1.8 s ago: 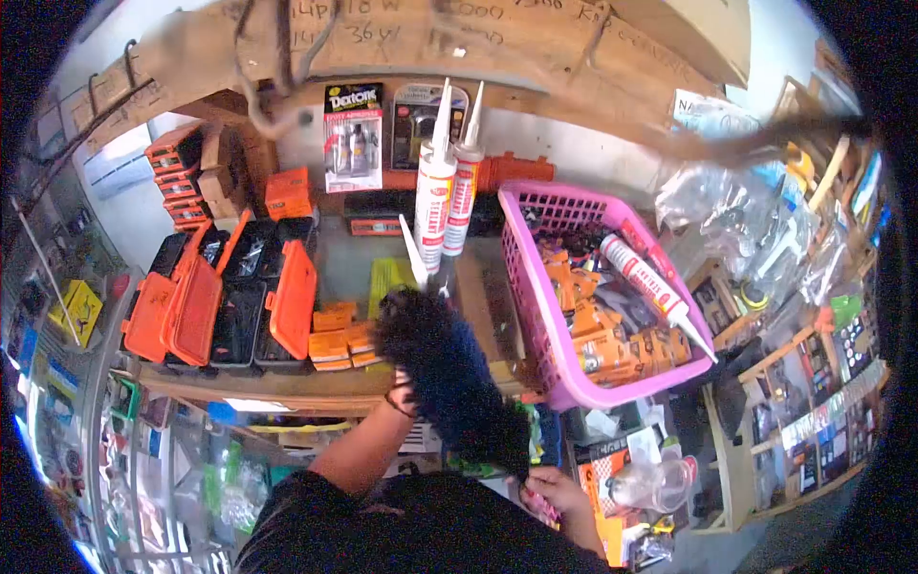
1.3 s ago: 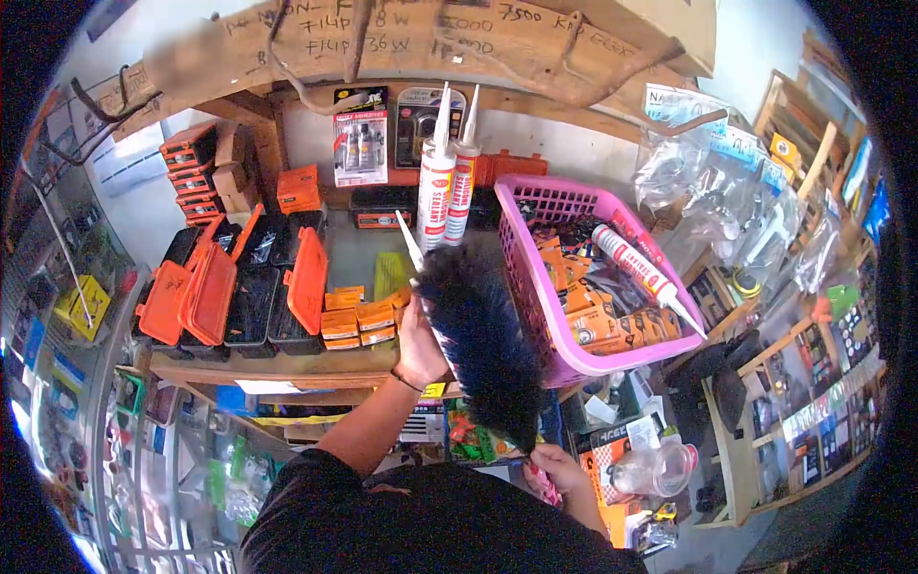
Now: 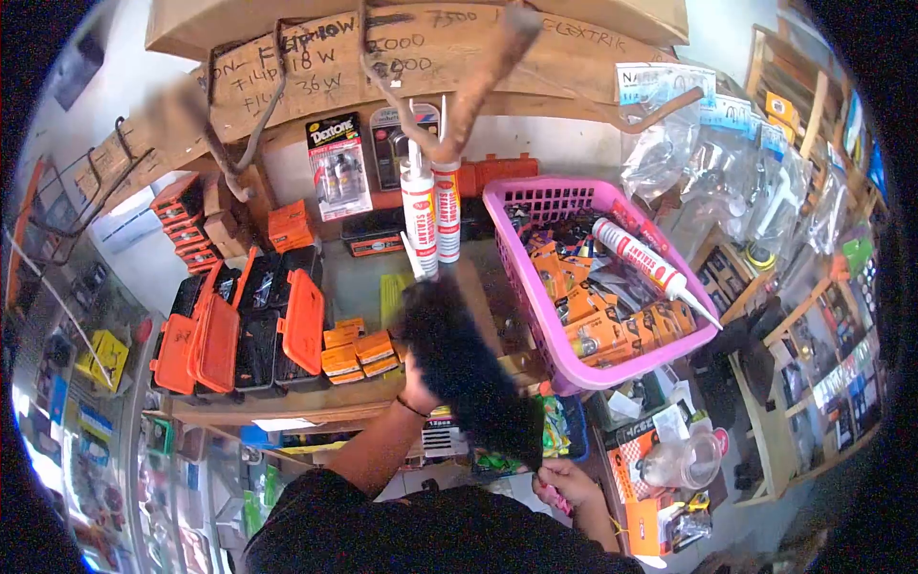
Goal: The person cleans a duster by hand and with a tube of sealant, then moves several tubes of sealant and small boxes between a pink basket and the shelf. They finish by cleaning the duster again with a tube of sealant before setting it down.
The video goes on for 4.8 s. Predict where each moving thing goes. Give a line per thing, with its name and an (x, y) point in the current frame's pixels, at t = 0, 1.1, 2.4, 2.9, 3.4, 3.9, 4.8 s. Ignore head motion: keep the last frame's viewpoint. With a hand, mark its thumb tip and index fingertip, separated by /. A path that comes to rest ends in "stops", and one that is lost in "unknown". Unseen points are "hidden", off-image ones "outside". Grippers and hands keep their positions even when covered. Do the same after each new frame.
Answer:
black feather duster with pink handle: (473, 385) (482, 385) (464, 399) (497, 372) (491, 378) (458, 404) (475, 391)
white silicone sealant tube: (438, 330) (438, 336) (458, 327) (457, 354) (449, 345) (459, 338) hidden

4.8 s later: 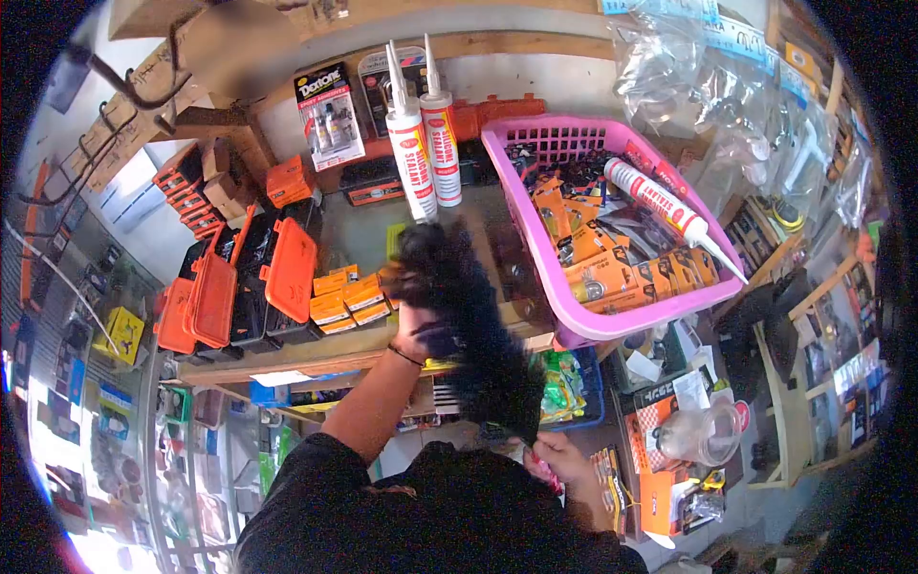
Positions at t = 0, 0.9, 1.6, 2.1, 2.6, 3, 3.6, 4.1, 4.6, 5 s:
black feather duster with pink handle: (473, 342) (458, 346) (524, 318) (463, 343) (469, 337) (490, 336) (471, 349) (474, 354) (504, 331) (482, 337)
white silicone sealant tube: hidden (461, 272) (450, 296) (443, 298) (435, 301) (429, 303) (443, 301) (449, 291) (444, 287) (445, 273)
left hand: (418, 256)/(457, 247) (445, 282)/(460, 267) (416, 262)/(455, 254) (421, 270)/(458, 263) (410, 266)/(456, 260) (417, 264)/(453, 260) (427, 270)/(457, 270) (426, 267)/(464, 265) (428, 258)/(467, 253) (422, 260)/(459, 255)
right hand: (537, 441)/(530, 451) (527, 440)/(530, 454) (535, 443)/(532, 459) (508, 461)/(498, 473) (510, 458)/(505, 472) (516, 462)/(510, 474) (517, 466)/(498, 462) (525, 464)/(508, 460) (524, 452)/(507, 452) (529, 456)/(510, 453)

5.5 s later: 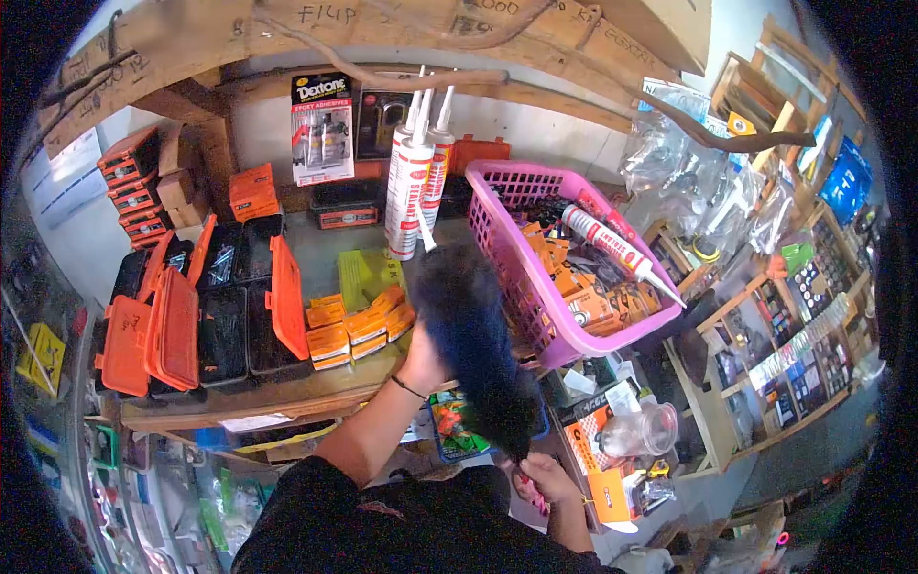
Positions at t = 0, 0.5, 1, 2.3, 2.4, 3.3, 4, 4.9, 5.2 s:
black feather duster with pink handle: (475, 359) (526, 356) (517, 362) (485, 368) (486, 368) (464, 365) (452, 374) (454, 366) (428, 378)
white silicone sealant tube: (450, 309) (455, 332) (460, 334) (451, 332) (453, 331) hidden hidden (439, 341) (450, 328)
right hand: (525, 460)/(509, 465) (535, 463)/(512, 469) (522, 474)/(512, 481) (507, 472)/(510, 496) (507, 474)/(510, 498) (504, 442)/(488, 463) (504, 448)/(497, 465) (502, 445)/(494, 463) (489, 446)/(484, 469)

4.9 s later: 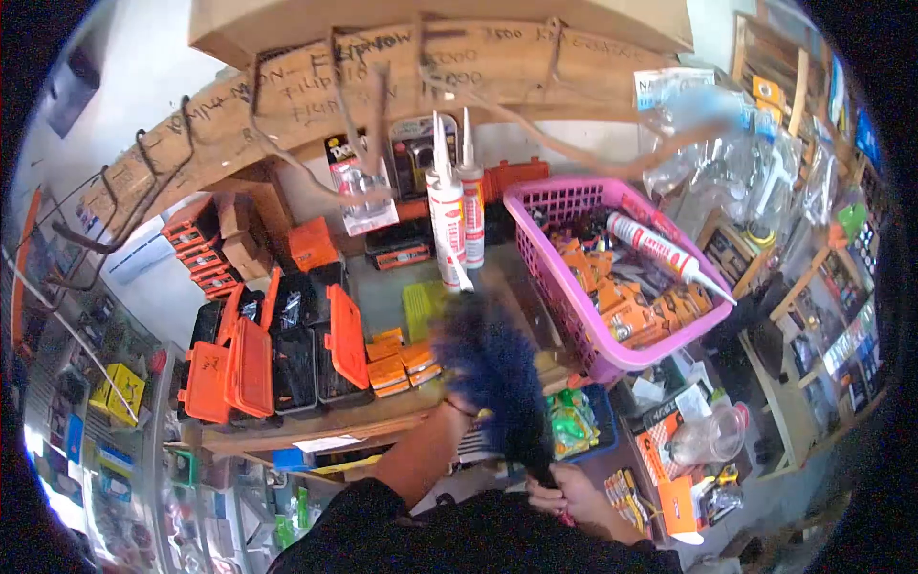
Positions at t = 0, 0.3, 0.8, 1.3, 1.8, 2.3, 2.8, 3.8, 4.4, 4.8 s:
black feather duster with pink handle: (502, 387) (478, 399) (540, 370) (515, 378) (510, 379) (505, 367) (488, 400) (489, 394) (489, 399) (503, 388)
white silicone sealant tube: (483, 366) (495, 353) (491, 356) (482, 342) (481, 337) (476, 335) (484, 332) (493, 334) (499, 342) (489, 337)
right hand: (548, 460)/(539, 477) (535, 461)/(529, 483) (564, 446)/(558, 464) (562, 442)/(554, 460) (557, 440)/(554, 461) (552, 433)/(550, 454) (549, 446)/(540, 471) (551, 447)/(548, 471) stops

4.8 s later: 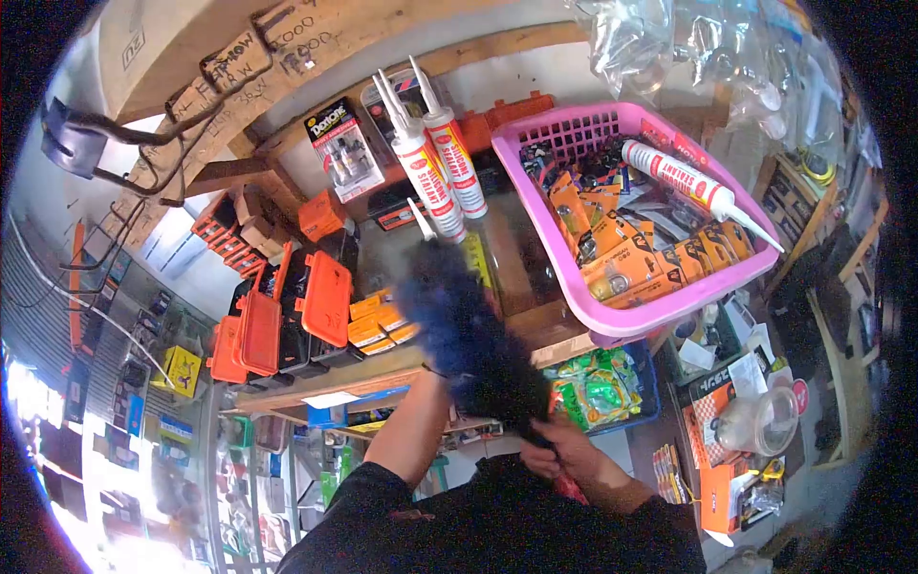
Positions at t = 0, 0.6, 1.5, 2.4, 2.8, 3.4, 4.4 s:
black feather duster with pink handle: (475, 349) (466, 353) (483, 343) (502, 328) (494, 346) (481, 336) (484, 326)
white silicone sealant tube: (462, 291) (462, 292) (449, 293) (451, 301) (444, 290) hidden (435, 317)
left hand: (449, 283)/(475, 278) (439, 282)/(473, 270) (432, 285)/(470, 275) (432, 280)/(471, 265) (431, 286)/(471, 274) (433, 286)/(465, 277) (414, 291)/(433, 285)
right hand: (531, 419)/(519, 440) (531, 426)/(522, 448) (536, 421)/(527, 446) (537, 419)/(526, 444) (537, 430)/(523, 448) (514, 439)/(502, 451) (533, 413)/(525, 435)

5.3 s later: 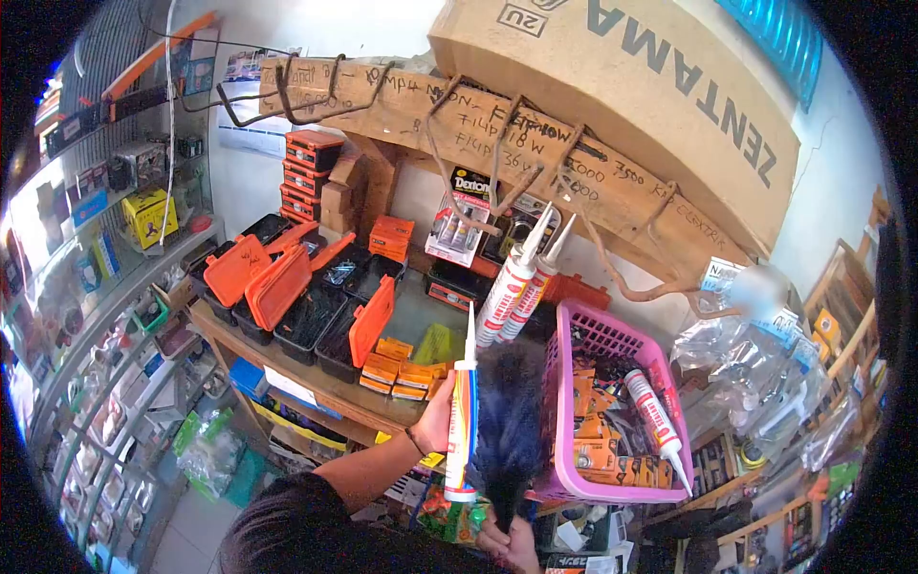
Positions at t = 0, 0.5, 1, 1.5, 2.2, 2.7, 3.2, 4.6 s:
black feather duster with pink handle: (508, 430) (491, 431) (506, 427) (498, 427) (469, 440) (463, 439) (458, 441) (490, 433)
left hand: (455, 371)/(493, 384) (458, 371)/(499, 383) (449, 369)/(484, 381) (456, 368)/(487, 381) (467, 384)/(496, 390) (468, 384)/(494, 390) (471, 388)/(490, 387) (456, 375)/(494, 382)
right hand: (503, 509)/(495, 524) (491, 507)/(476, 515) (504, 504)/(493, 510) (498, 508)/(484, 521) (478, 520)/(467, 538) (473, 521)/(461, 528) (466, 523)/(455, 533) (485, 515)/(473, 522)

